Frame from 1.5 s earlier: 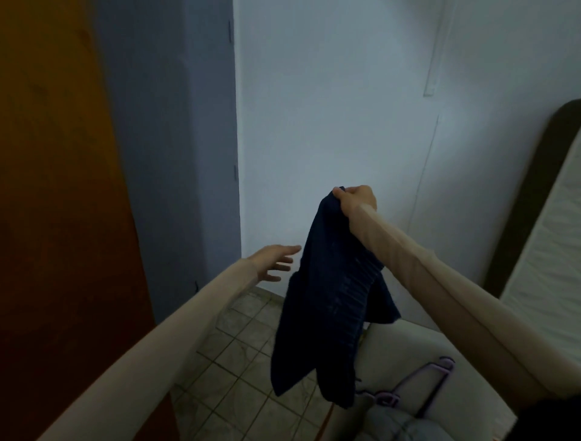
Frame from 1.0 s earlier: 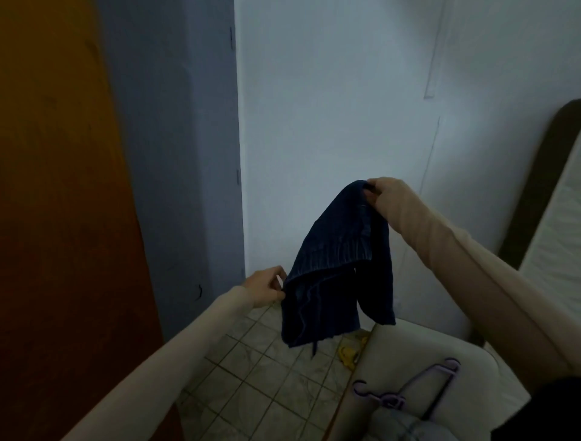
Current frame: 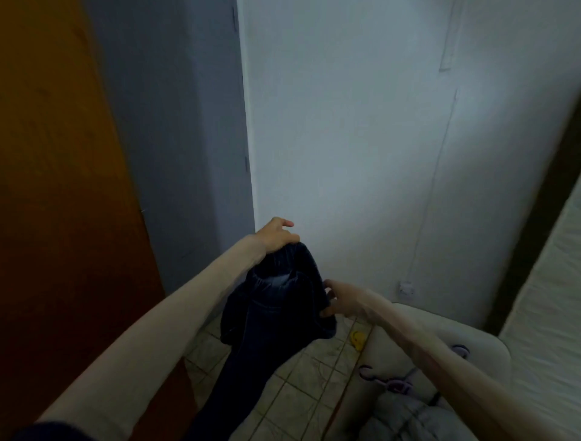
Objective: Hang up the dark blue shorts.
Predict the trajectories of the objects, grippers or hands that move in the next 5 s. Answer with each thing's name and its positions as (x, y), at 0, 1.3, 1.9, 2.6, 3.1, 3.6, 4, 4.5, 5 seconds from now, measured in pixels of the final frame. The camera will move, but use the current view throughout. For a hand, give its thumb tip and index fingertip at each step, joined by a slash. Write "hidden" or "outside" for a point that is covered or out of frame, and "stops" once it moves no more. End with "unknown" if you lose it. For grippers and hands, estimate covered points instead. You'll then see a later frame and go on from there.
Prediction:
dark blue shorts: (272, 318) (329, 383) (335, 385) (309, 354) (298, 369) (269, 357) (235, 349) (235, 347) (275, 332)
light purple hanger: (402, 382) (402, 382) (422, 379) (425, 355) (429, 342) (370, 242) (361, 264) (316, 231) (304, 173)
left hand: (297, 238)/(291, 225) (316, 307)/(307, 313) (325, 318)/(314, 319) (301, 284)/(290, 287) (293, 287)/(281, 292) (263, 273)/(255, 281) (233, 272)/(228, 281) (248, 271)/(225, 258) (268, 267)/(260, 253)
right hand: (319, 313)/(318, 289) (408, 338)/(402, 338) (445, 358)/(439, 357) (441, 315)/(435, 315) (438, 285)/(432, 286) (421, 241)/(423, 244) (362, 263)/(356, 276) (327, 237)/(324, 236) (322, 185)/(313, 183)

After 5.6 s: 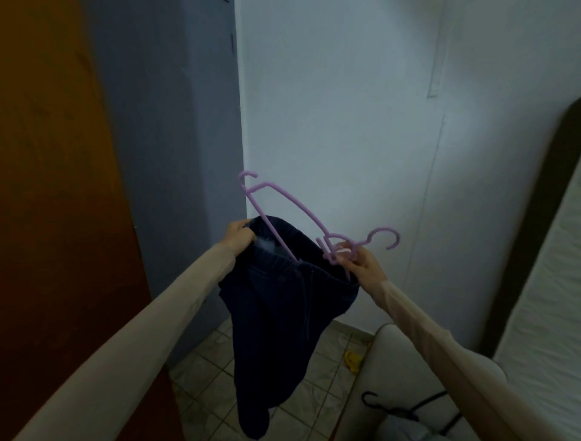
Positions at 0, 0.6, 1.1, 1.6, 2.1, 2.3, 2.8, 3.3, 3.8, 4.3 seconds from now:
dark blue shorts: (281, 314) (292, 332) (301, 331) (307, 326) (298, 329) (302, 332) (302, 334) (299, 344) (268, 324) (272, 346)
light purple hanger: (325, 247) (333, 257) (349, 264) (335, 263) (314, 279) (319, 278) (312, 288) (302, 276) (277, 268) (258, 262)
left hand: (251, 243)/(266, 228) (251, 199)/(261, 217) (268, 238)/(272, 247) (241, 262)/(240, 259) (230, 256)/(242, 249) (233, 253)/(246, 241) (259, 255)/(268, 245) (279, 276)/(275, 273) (244, 266)/(259, 252) (234, 264)/(237, 261)
right hand: (338, 259)/(333, 253) (350, 258)/(344, 263) (367, 265)/(359, 268) (352, 260)/(346, 263) (330, 273)/(331, 283) (338, 272)/(331, 278) (327, 278)/(321, 282) (313, 262)/(305, 261) (310, 272)/(320, 263) (332, 270)/(339, 261)

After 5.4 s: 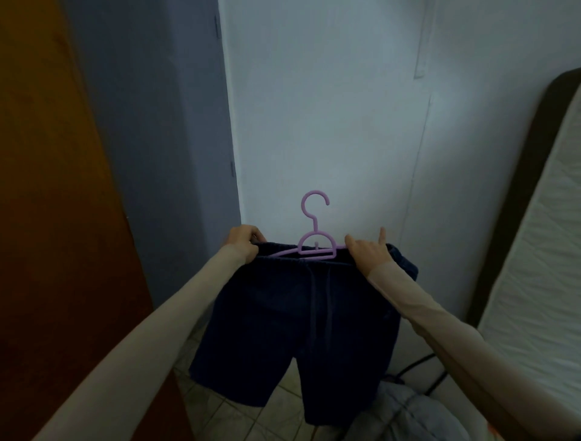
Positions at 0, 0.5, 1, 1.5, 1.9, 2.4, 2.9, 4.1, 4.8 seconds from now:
dark blue shorts: (304, 323) (303, 320) (305, 320) (302, 321) (292, 318) (289, 324) (311, 332) (279, 349) outside
light purple hanger: (317, 248) (326, 247) (327, 240) (331, 254) (336, 267) (335, 256) (323, 247) (261, 256) outside
left hand: (245, 248)/(261, 243) (247, 239)/(254, 237) (234, 254)/(244, 258) (237, 250)/(245, 252) (238, 245)/(245, 245) (207, 270)/(201, 276) (238, 242)/(246, 248) (229, 266)/(236, 247) outside
right hand: (359, 248)/(351, 237) (366, 255)/(360, 248) (344, 242)/(355, 253) (330, 245)/(344, 259) (344, 247)/(341, 261) (343, 235)/(339, 249) (317, 219)/(323, 238) (317, 274)/(272, 233) outside

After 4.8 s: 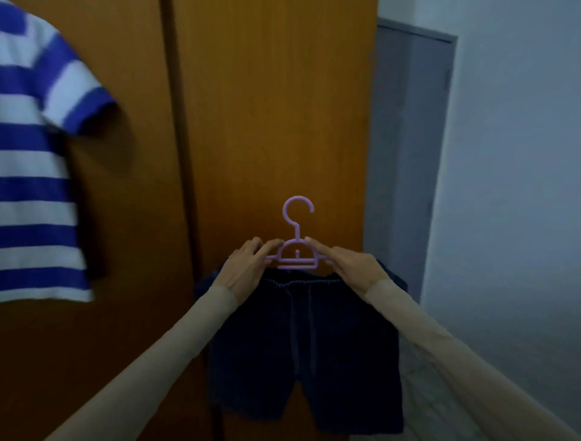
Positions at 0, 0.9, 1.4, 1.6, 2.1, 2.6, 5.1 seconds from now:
dark blue shorts: (304, 350) (23, 316) outside outside (14, 155) (8, 161) outside
light purple hanger: (298, 257) outside outside outside outside outside outside
left hand: (266, 259)/(281, 239) outside outside outside outside outside outside
right hand: (326, 260)/(308, 233) (68, 183)/outside outside outside outside outside (90, 235)/(90, 198)

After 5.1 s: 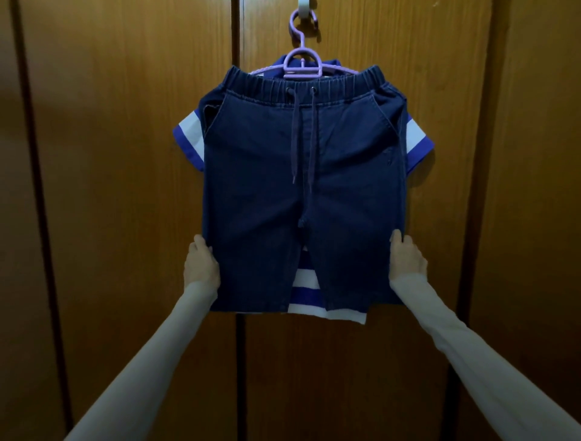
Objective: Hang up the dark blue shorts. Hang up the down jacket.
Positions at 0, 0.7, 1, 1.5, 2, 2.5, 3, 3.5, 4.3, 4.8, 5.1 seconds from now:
left hand: (204, 246)/(201, 243) (326, 279)/(319, 243) (481, 353)/(478, 312) outside outside unknown
right hand: (396, 272)/(396, 237) (432, 285)/(436, 265) outside outside unknown

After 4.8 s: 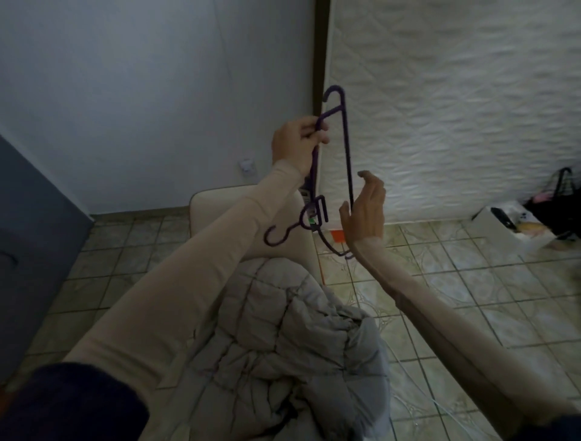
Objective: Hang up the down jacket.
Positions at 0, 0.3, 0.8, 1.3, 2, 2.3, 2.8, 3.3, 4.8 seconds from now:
dark purple hanger: (322, 202) (315, 200) (335, 255) (327, 312) (278, 216) (272, 205) (264, 138) (254, 87) (247, 102)
grey down jacket: (286, 355) (286, 355) (286, 355) (288, 355) (260, 347) (223, 330) (187, 290) (183, 291) (139, 291)
left hand: (320, 136)/(325, 131) (306, 144)/(304, 143) (286, 217)/(284, 227) (286, 333)/(283, 331) (246, 283)/(239, 283) (215, 212)/(214, 216) (170, 135)/(169, 152) (147, 150)/(162, 179) outside
right hand: (348, 204)/(356, 177) (321, 239)/(322, 204) (338, 264)/(342, 265) (329, 328)/(331, 310) (278, 232)/(282, 222) (260, 218)/(278, 209) (242, 174)/(253, 159) (221, 127)/(232, 115) (238, 132)/(244, 113)

